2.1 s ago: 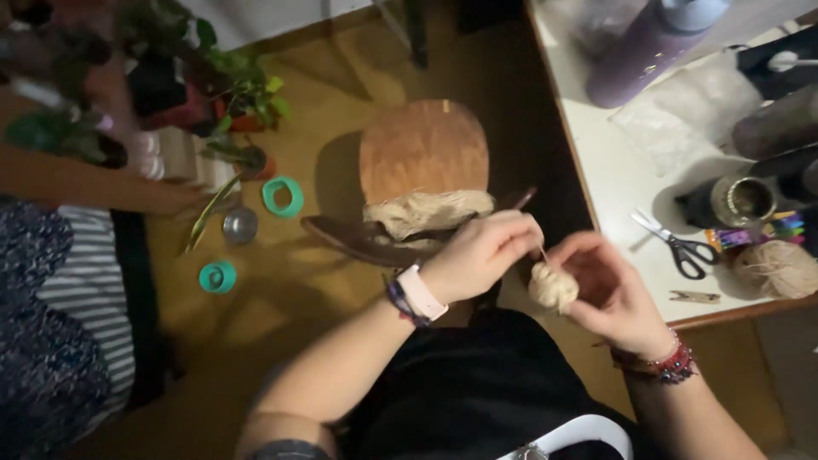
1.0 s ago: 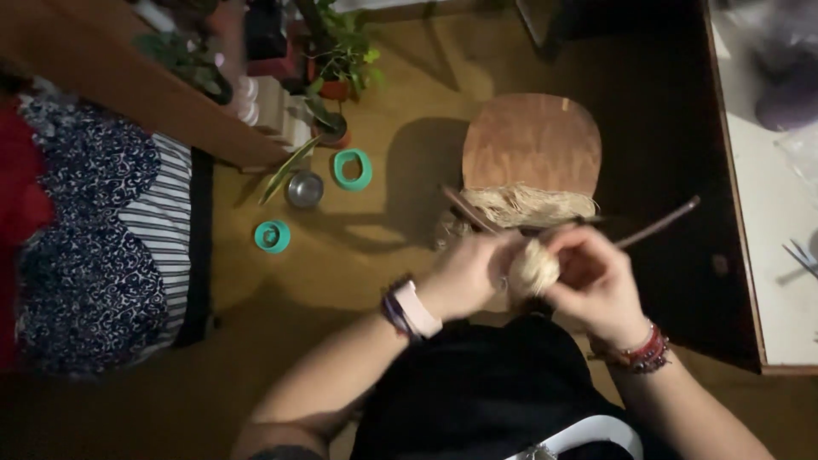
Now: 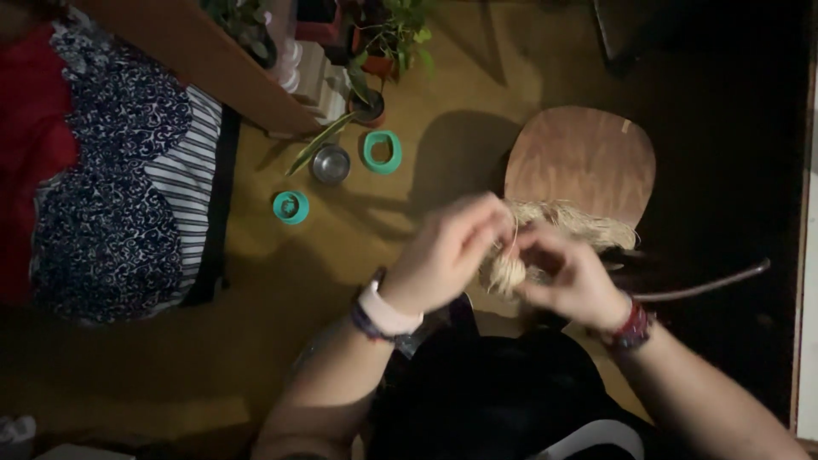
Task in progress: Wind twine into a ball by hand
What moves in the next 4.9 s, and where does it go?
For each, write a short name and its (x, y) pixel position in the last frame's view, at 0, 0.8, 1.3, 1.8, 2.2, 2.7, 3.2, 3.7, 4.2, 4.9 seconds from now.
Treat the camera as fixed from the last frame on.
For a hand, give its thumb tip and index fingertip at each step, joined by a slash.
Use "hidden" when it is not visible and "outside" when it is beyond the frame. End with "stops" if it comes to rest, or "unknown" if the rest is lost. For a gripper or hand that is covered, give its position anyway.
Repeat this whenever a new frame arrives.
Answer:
small beige twine ball: (506, 272) (558, 224) (567, 230) (524, 273) (524, 255) (604, 170) (680, 244) outside outside outside
left hand: (503, 221)/(509, 233) (541, 290)/(561, 273) (559, 290)/(568, 285) (532, 239)/(540, 244) (524, 199)/(531, 201) (570, 224)/(583, 222) (709, 240)/(712, 248) outside outside outside
right hand: (506, 289)/(507, 250) (554, 240)/(572, 205) (561, 244)/(581, 216) (529, 294)/(532, 246) (523, 276)/(530, 229) (600, 178)/(638, 139) (658, 262)/(682, 224) outside outside outside

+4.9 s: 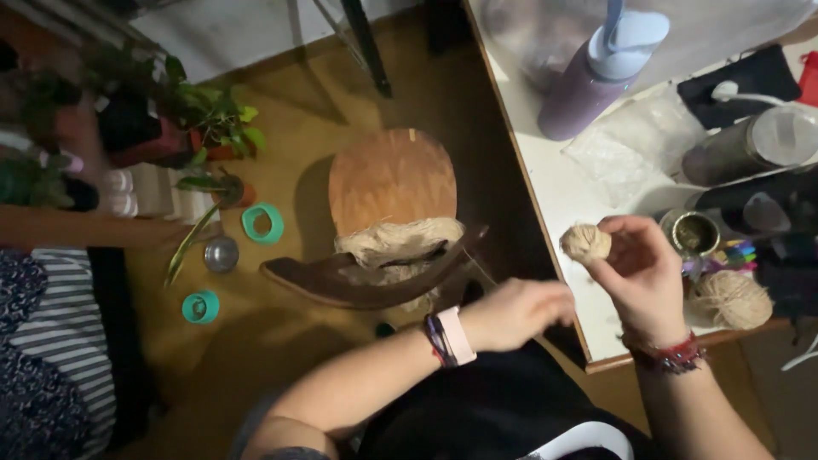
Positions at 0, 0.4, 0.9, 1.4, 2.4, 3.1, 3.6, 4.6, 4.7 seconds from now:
small beige twine ball: (585, 243) (537, 308) (498, 371) (540, 279) (514, 296) (385, 378) (349, 335) (255, 271) (275, 222)
left hand: (568, 302)/(571, 321) (515, 375)/(518, 391) (493, 369)/(490, 378) (530, 239)/(541, 241) (499, 351)/(503, 356) (376, 371)/(389, 358) (348, 406)/(358, 406) (237, 250)/(248, 254) (262, 251)/(268, 256)
right hand: (583, 259)/(605, 229) (537, 321)/(554, 300) (494, 390)/(501, 351) (544, 293)/(548, 257) (512, 310)/(527, 281) (385, 400)/(391, 359) (355, 352)/(351, 314) (259, 283)/(254, 255) (278, 230)/(282, 206)

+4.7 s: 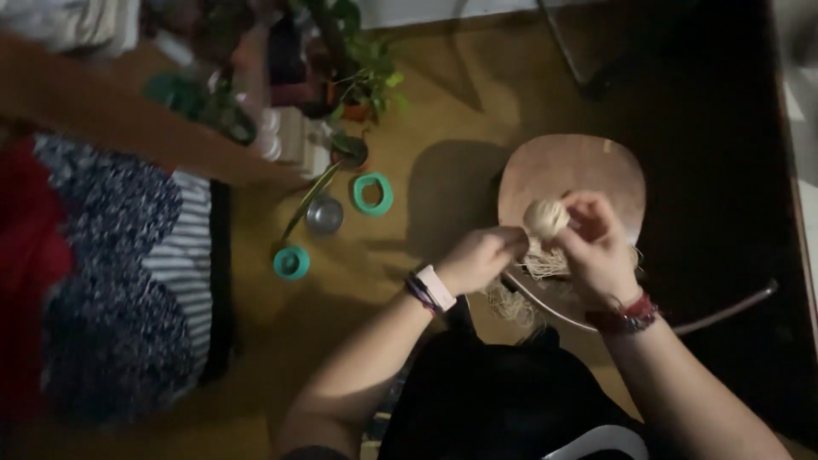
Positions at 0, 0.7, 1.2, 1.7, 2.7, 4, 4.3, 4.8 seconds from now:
small beige twine ball: (546, 218) (568, 258) (702, 265) outside outside outside (809, 328) outside
left hand: (527, 247)/(527, 254) (592, 220)/(592, 234) (717, 223)/(715, 218) outside outside (810, 380)/(794, 388) outside outside
right hand: (549, 229)/(559, 204) (573, 276)/(576, 239) (701, 284)/(720, 247) outside outside outside (810, 340)/outside outside

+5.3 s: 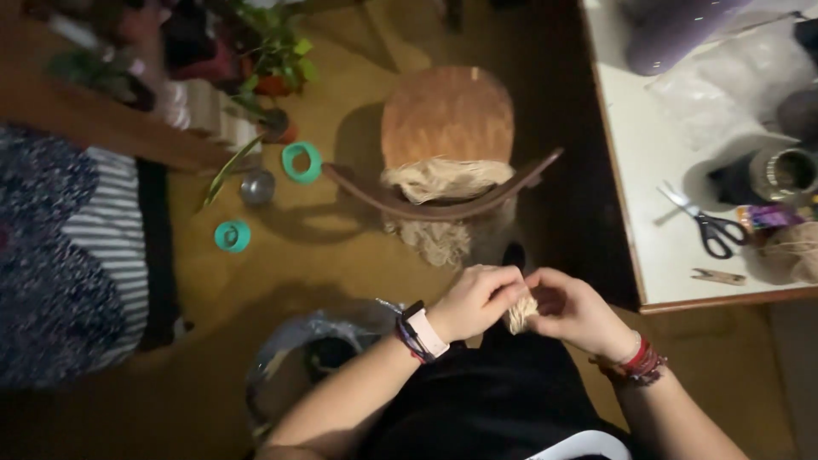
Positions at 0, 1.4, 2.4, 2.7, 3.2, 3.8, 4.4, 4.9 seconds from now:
small beige twine ball: (519, 310) (331, 141) (469, 118) (512, 117) (603, 131) (709, 139) (671, 213) (632, 267)
left hand: (525, 286)/(516, 299) (320, 162)/(323, 171) (444, 97)/(443, 103) (517, 60)/(517, 85) (616, 86)/(632, 85) (679, 180)/(675, 194) (667, 172)/(655, 187) (584, 313)/(577, 327)
right hand: (513, 328)/(514, 296) (330, 145)/(330, 123) (455, 130)/(469, 101) (506, 131)/(522, 102) (599, 148)/(619, 124) (703, 151)/(729, 137) (683, 234)/(698, 209) (631, 280)/(658, 268)

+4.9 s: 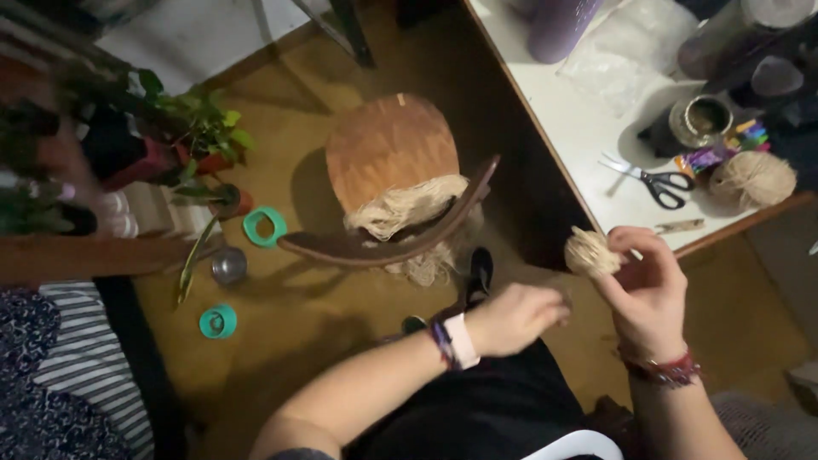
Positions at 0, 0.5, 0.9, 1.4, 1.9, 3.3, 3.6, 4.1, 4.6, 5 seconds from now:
small beige twine ball: (591, 253) (466, 303) (373, 323) (303, 296) (285, 223) (275, 254) (276, 234) (321, 183) (404, 180) (446, 152)
left hand: (564, 309)/(564, 322) (449, 329)/(454, 338) (348, 328)/(354, 337) (299, 289)/(300, 285) (268, 266)/(279, 271) (277, 232)/(288, 238) (264, 264)/(271, 269) (315, 204)/(323, 206) (366, 196)/(371, 145) (416, 175)/(416, 183)
right hand: (594, 266)/(614, 248) (463, 318)/(475, 292) (371, 341)/(366, 309) (311, 304)/(305, 276) (298, 229)/(277, 187) (289, 261)/(264, 238) (277, 244)/(267, 216) (319, 193)/(315, 168) (401, 191)/(407, 165) (441, 160)/(451, 133)

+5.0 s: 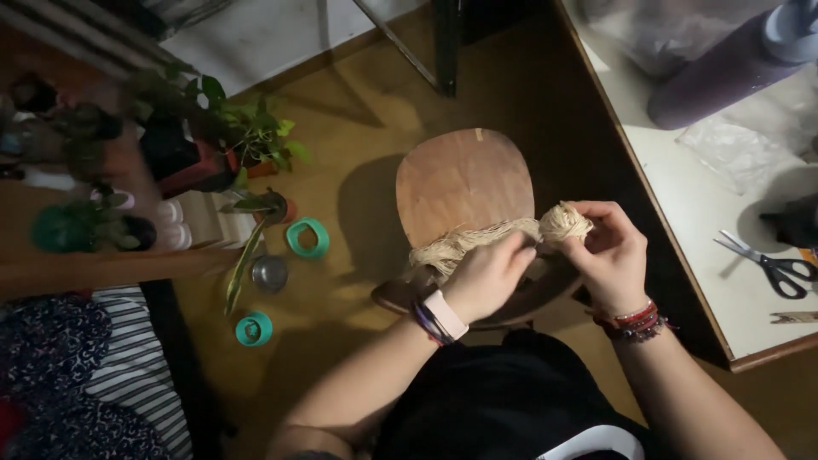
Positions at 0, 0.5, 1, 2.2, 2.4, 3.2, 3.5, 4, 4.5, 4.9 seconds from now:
small beige twine ball: (564, 226) (640, 224) (715, 193) (736, 242) (702, 258) (609, 315) (559, 336) (468, 336) (408, 305) (412, 265)
left hand: (537, 253)/(528, 256) (610, 247)/(599, 251) (699, 239)/(690, 252) (684, 257)/(685, 267) (704, 287)/(716, 298) (619, 371)/(626, 382) (546, 392)/(554, 391) (469, 400)/(481, 391) (395, 323)/(405, 301) (393, 287)/(399, 291)
right hand: (558, 234)/(572, 207) (629, 238)/(653, 206) (711, 205)/(738, 177) (738, 248)/(750, 217) (697, 274)/(704, 239) (610, 333)/(612, 295) (558, 350)/(560, 303) (463, 354)/(465, 311) (400, 326)/(394, 291) (411, 284)/(415, 252)

